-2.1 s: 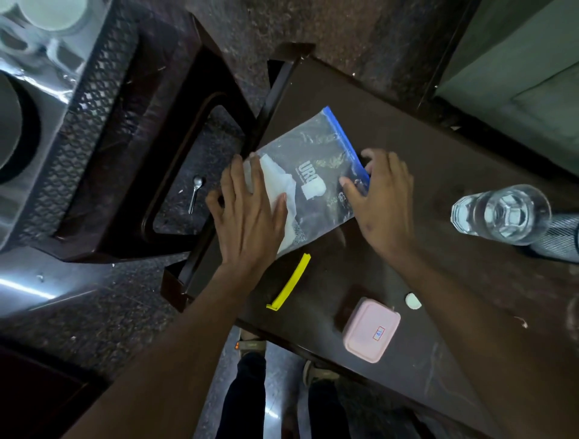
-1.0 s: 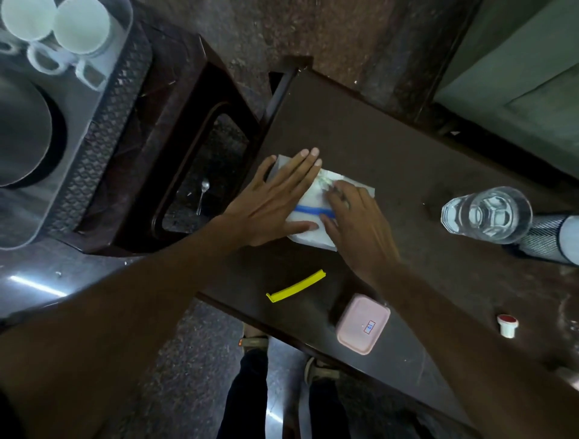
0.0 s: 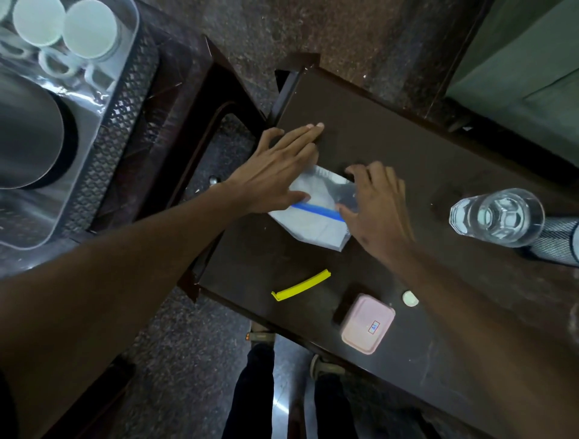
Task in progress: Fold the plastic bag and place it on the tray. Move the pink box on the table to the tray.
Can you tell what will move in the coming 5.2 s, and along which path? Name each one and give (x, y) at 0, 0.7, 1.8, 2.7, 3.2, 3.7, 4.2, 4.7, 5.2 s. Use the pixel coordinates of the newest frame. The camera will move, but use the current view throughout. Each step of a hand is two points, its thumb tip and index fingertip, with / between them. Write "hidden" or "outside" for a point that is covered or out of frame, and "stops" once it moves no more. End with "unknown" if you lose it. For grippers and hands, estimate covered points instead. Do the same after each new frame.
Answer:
clear zip bag with blue seal: (317, 205) (319, 212) (322, 213) (304, 178) (60, 135) (89, 167) (96, 150) (80, 185) (80, 185)
left hand: (306, 197)/(311, 161) (303, 214)/(314, 184) (309, 240)/(309, 193) (247, 202)/(245, 180) outside (25, 205)/(24, 203) (58, 198)/(71, 187) (15, 157)/(38, 163) (355, 310)/(337, 277)
right hand: (339, 204)/(348, 175) (348, 223)/(340, 209) (343, 260)/(333, 220) (314, 177)/(314, 163) (38, 80)/(42, 60) (64, 129)/(50, 92) (81, 133)/(69, 117) (138, 116)/(118, 109) (410, 274)/(388, 257)

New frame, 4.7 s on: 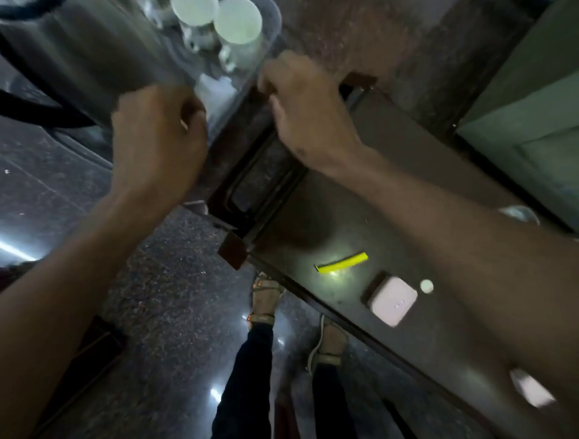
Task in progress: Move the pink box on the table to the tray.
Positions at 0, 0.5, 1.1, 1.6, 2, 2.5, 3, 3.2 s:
pink lidded box: (393, 300) (393, 300) (402, 301) (391, 177) (237, 60) (206, 77) (201, 77) (204, 81)
left hand: (195, 109)/(198, 118) (406, 280)/(391, 254) (395, 329)/(386, 300) (383, 218)/(372, 183) (235, 101)/(203, 62) (201, 125)/(179, 87) (195, 112)/(198, 100) (194, 107)/(200, 106)
right hand: (289, 98)/(272, 89) (445, 260)/(428, 245) (432, 323)/(420, 295) (425, 193)/(414, 161) (277, 73)/(258, 41) (236, 86)/(219, 48) (223, 77)/(216, 67) (232, 87)/(229, 81)

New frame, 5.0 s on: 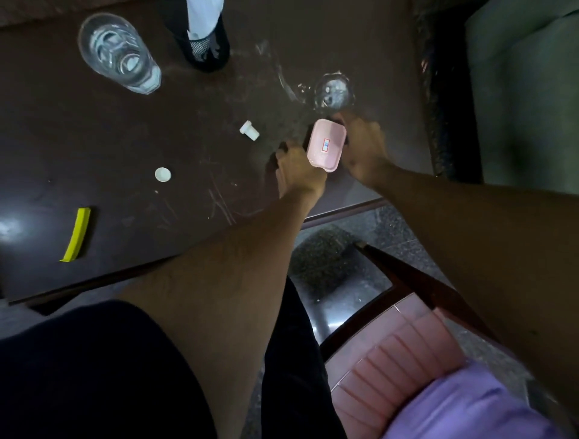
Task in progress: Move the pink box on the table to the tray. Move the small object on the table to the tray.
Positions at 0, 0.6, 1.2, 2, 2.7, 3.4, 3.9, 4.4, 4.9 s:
pink lidded box: (327, 145) (293, 122) (38, 128) outside outside stops
small white round cap: (163, 174) (163, 174) (163, 174) (163, 174) (163, 174) (163, 174) (163, 174) (163, 175) (22, 153)
small white piece with red top: (250, 130) (250, 130) (250, 130) (250, 130) (250, 130) (250, 130) (250, 130) (249, 134) (131, 115)
left hand: (311, 165)/(297, 152) (268, 149)/(267, 132) (10, 183)/outside outside outside (95, 215)/(69, 193) (172, 186)/(162, 164) (152, 191)/(156, 174) (11, 176)/(6, 153)
right hand: (345, 149)/(335, 119) (306, 124)/(301, 108) (35, 128)/(16, 115) outside outside (174, 150)/(148, 136) (266, 152)/(262, 126) (253, 144)/(238, 126) (133, 127)/(109, 113)

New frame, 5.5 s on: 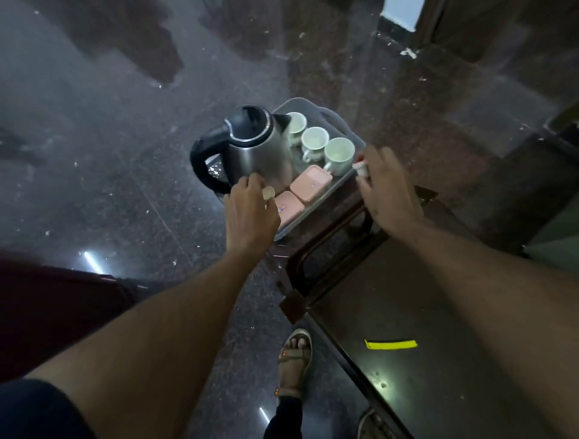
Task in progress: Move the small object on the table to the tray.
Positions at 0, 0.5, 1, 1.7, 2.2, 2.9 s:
small white round cap: (268, 193) (245, 202) hidden hidden hidden (255, 213)
small white piece with red top: (361, 168) (310, 161) (298, 167) stops
yellow bag clip: (392, 345) (392, 345) (392, 345) (392, 345) (394, 344) (348, 184)
left hand: (266, 199)/(265, 191) (246, 208)/(244, 204) (266, 226)/(260, 208) (382, 380)/(372, 349) (370, 356)/(372, 340) (320, 199)/(322, 188)
right hand: (361, 180)/(358, 160) (309, 169)/(307, 155) (333, 174)/(333, 158) (446, 390)/(443, 367) (417, 358)/(413, 335) (369, 184)/(360, 175)

